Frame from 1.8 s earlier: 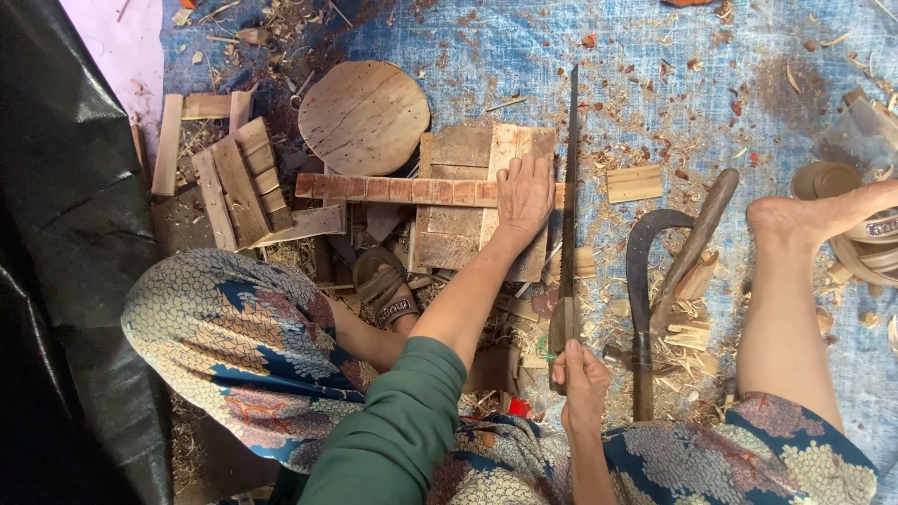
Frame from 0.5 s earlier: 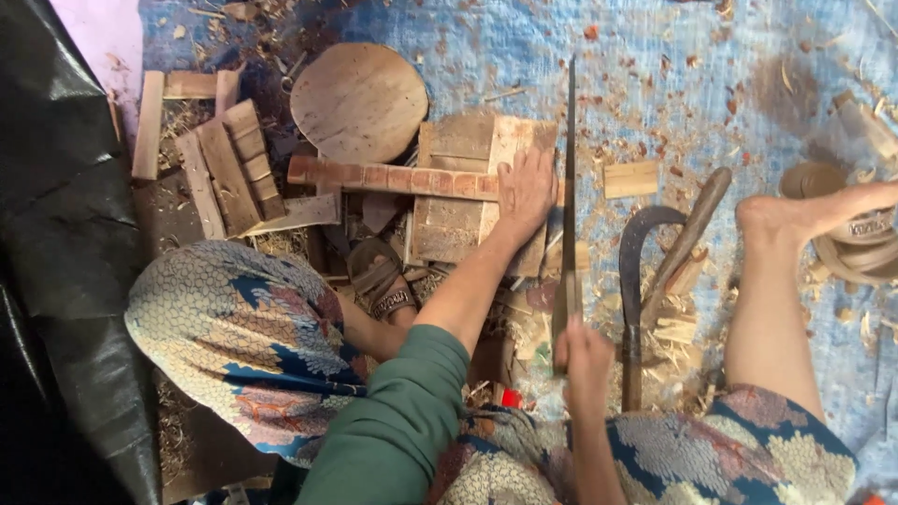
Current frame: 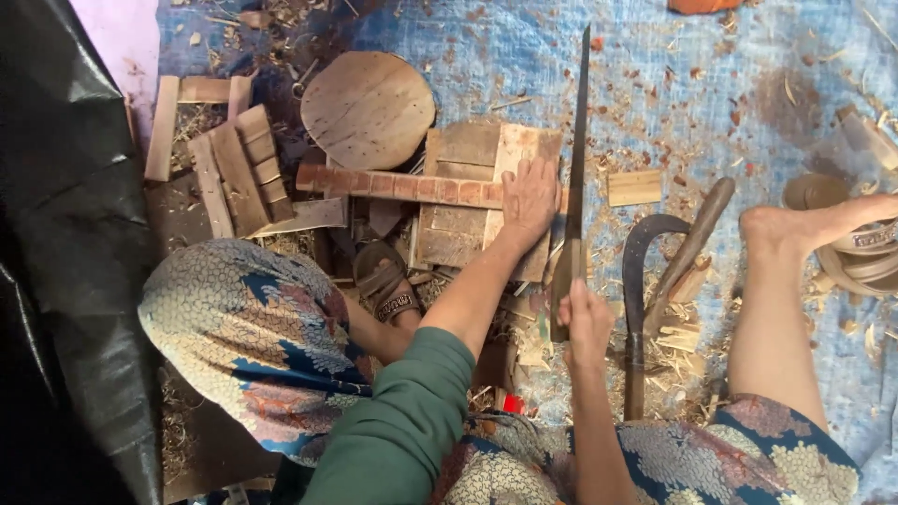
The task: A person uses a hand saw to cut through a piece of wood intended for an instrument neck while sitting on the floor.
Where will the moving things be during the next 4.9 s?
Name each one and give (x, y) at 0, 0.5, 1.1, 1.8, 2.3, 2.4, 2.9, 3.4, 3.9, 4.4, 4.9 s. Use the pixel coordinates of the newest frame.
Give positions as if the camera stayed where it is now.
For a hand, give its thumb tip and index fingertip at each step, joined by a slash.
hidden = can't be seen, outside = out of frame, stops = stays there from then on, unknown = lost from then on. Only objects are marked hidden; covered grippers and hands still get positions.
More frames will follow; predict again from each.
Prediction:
hand saw with wooden handle: (575, 189) (574, 198) (566, 248) (567, 245) (566, 243) (566, 244) (572, 242) (585, 248) (596, 235) (597, 246) (586, 244)
reddish fretted wooden neck strip: (432, 191) (430, 187) (424, 185) (429, 187) (430, 188) (431, 188) (440, 184) (455, 182) stops
left hand: (555, 180)/(550, 178) (554, 177)/(549, 179) (548, 171)/(545, 172) (553, 167)/(547, 169) (553, 168)/(546, 168) (553, 167)/(546, 169) (540, 171)/(543, 167) (379, 215)/(376, 208) (443, 228)/(435, 220) (555, 257)/(553, 254) (540, 194)/(544, 168)
right hand: (579, 282)/(562, 313) (569, 294)/(558, 325) (561, 354)/(555, 385) (559, 356)/(550, 378) (560, 355)/(547, 375) (558, 353)/(547, 374) (559, 352)/(549, 371) (580, 345)/(565, 365) (615, 337)/(599, 360) (601, 347)/(587, 368) (587, 353)/(575, 373)

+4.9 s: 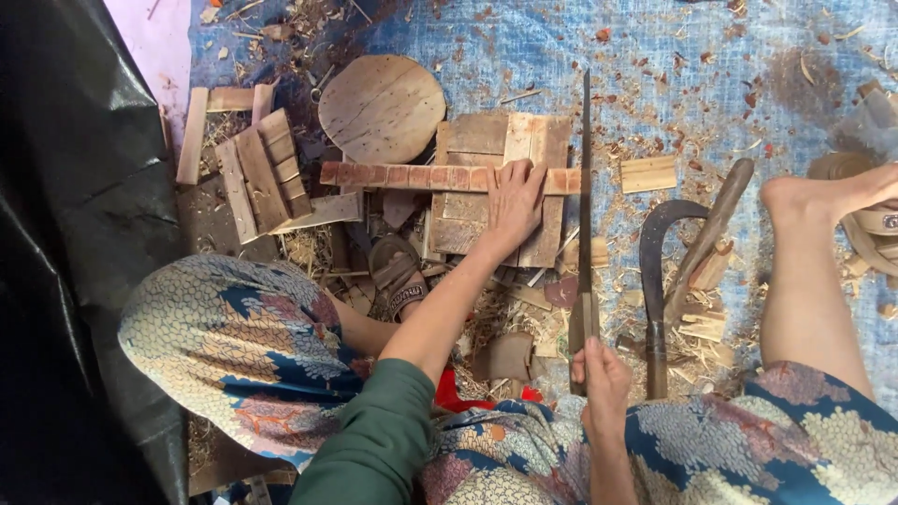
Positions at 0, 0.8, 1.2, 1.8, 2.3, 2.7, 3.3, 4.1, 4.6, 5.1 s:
hand saw with wooden handle: (585, 236) (573, 184) (575, 190) (573, 186) (570, 250) (569, 249) (569, 248) (571, 221) (570, 213) (571, 199)
reddish fretted wooden neck strip: (455, 178) (440, 180) stops
left hand: (540, 189)/(543, 164) (554, 170)/(548, 169) (551, 166)/(546, 164) (547, 163)/(544, 168) (548, 162)/(545, 165) (554, 163)/(547, 164) (555, 166)/(549, 161) (557, 168)/(552, 169) stops
right hand: (589, 344)/(577, 365) (578, 281)/(559, 315) (577, 289)/(566, 316) (571, 285)/(559, 313) (570, 358)/(559, 379) (566, 358)/(554, 378) (566, 358)/(553, 378) (568, 330)/(559, 352) (565, 324)/(551, 346) (573, 301)/(548, 325)

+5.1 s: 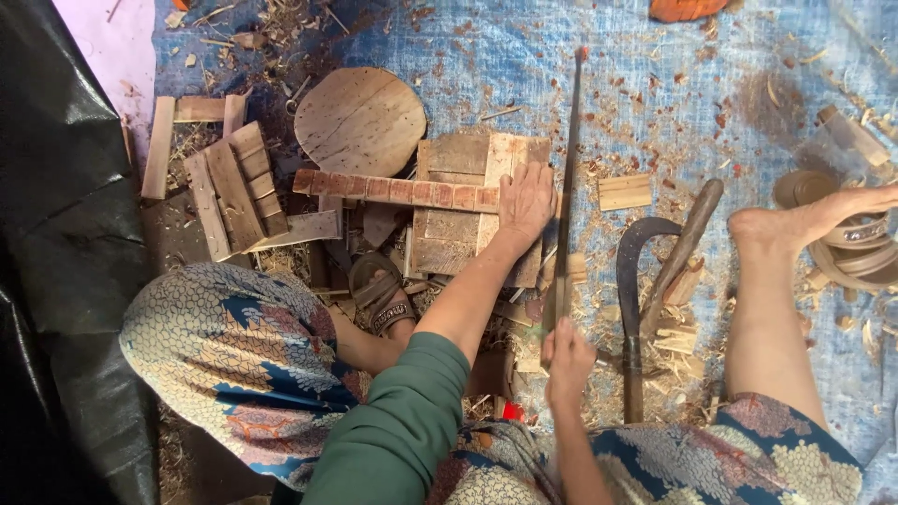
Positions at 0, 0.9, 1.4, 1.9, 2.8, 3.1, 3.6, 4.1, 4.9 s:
hand saw with wooden handle: (565, 215) (566, 237) (568, 216) (569, 205) (555, 243) (559, 242) (559, 220) (555, 249) (554, 241)
left hand: (550, 185)/(546, 183) (551, 178)/(547, 180) (554, 181)/(547, 182) (550, 186)/(545, 183) (534, 174)/(530, 173) (542, 174)/(537, 173) (539, 173)/(537, 176) (538, 170)/(536, 169) (536, 162)/(531, 164)
right hand: (567, 318)/(543, 341) (558, 346)/(543, 367) (561, 323)/(546, 347) (570, 300)/(549, 333) (569, 351)/(557, 375) (560, 354)/(547, 383) (559, 323)/(546, 353) (557, 357)/(544, 384) (557, 351)/(547, 375)

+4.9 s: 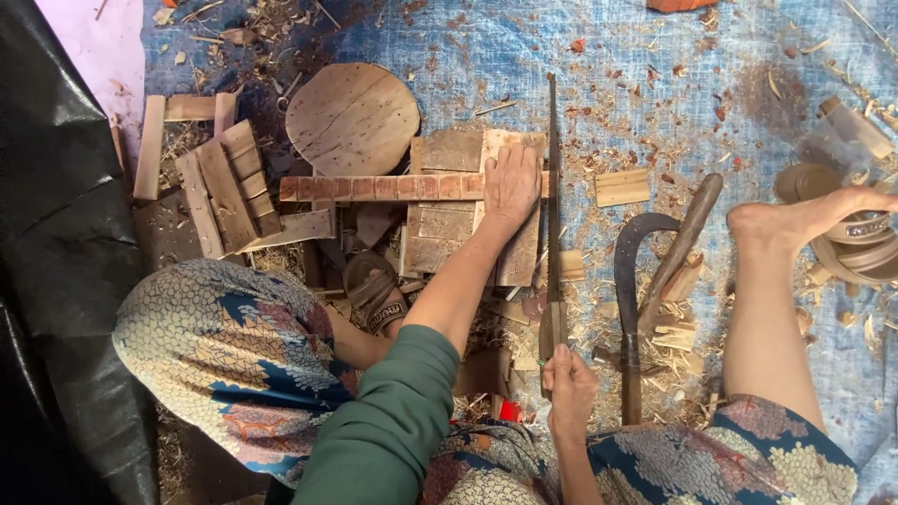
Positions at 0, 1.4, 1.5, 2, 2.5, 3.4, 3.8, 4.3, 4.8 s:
hand saw with wooden handle: (553, 238) (600, 270) (599, 263) (569, 213) (559, 209) (557, 215) (557, 192) (555, 252) (555, 254)
right hand: (556, 350)/(546, 374) (583, 359)/(569, 369) (580, 358)/(569, 370) (564, 326)/(552, 342) (562, 318)/(548, 335) (557, 331)/(545, 351) (562, 292)/(540, 323) (562, 366)/(550, 385) (562, 367)/(548, 386)

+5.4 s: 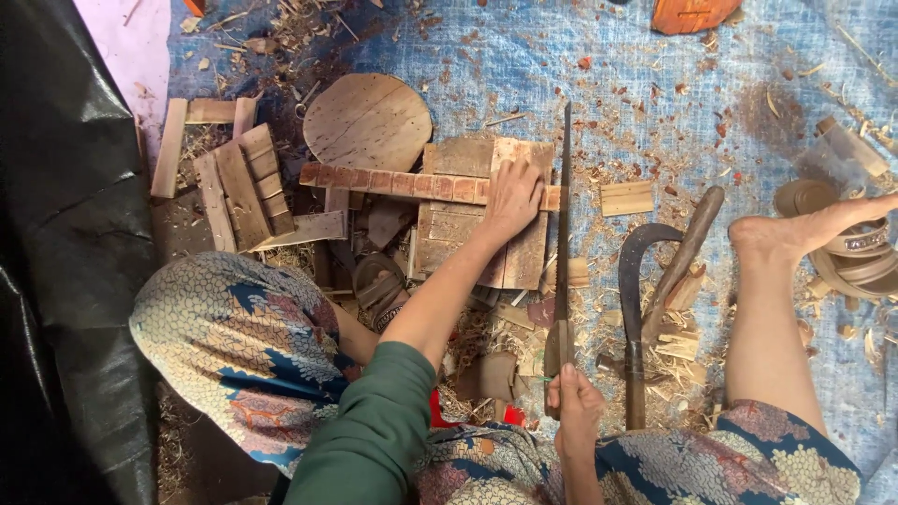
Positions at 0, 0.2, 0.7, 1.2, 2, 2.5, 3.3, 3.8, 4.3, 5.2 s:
hand saw with wooden handle: (563, 262) (565, 266) (558, 267) (559, 263) (562, 236) (562, 272) (567, 199) (566, 196) (563, 225) (558, 265)
left hand: (537, 179)/(535, 180) (547, 197)/(544, 187) (545, 180)/(538, 182) (547, 186)/(543, 181) (542, 178)/(543, 183) (546, 181)/(542, 181) (550, 186)/(544, 185) (548, 184)/(545, 184) (542, 181)/(541, 183) (540, 186)/(541, 189)
right hand: (565, 369)/(551, 390) (567, 373)/(551, 394) (560, 373)/(545, 393) (562, 372)/(548, 392) (563, 336)/(550, 362) (567, 380)/(555, 403) (578, 284)/(555, 317) (562, 296)/(549, 324) (559, 338)/(546, 361) (561, 371)/(549, 394)

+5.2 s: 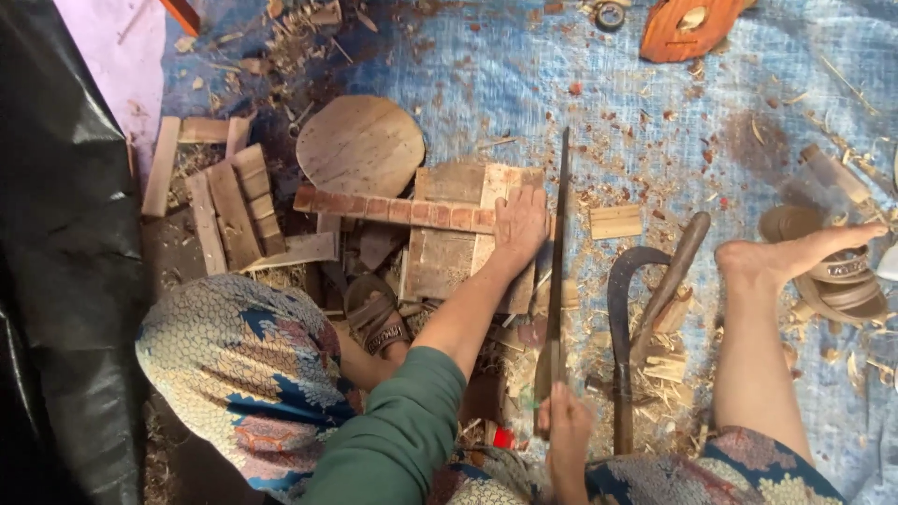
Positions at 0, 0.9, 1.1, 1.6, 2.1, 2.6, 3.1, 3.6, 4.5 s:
hand saw with wooden handle: (556, 283) (556, 280) (562, 218) (563, 228) (559, 265) (556, 281) (560, 279) stops
left hand: (538, 204)/(539, 206) (539, 199)/(538, 202) (544, 202)/(540, 200) (544, 203)/(539, 208) (541, 199)/(539, 202) (541, 195)/(537, 197) (543, 199)/(540, 196) (547, 221)/(537, 207) (562, 219)/(544, 215)
right hand: (558, 390)/(546, 413) (559, 386)/(548, 416) (557, 315)/(544, 337) (556, 326)/(546, 357) (560, 367)/(545, 391) (556, 389)/(545, 409) (565, 398)/(549, 403) (563, 401)/(546, 408) (568, 412)/(555, 422)

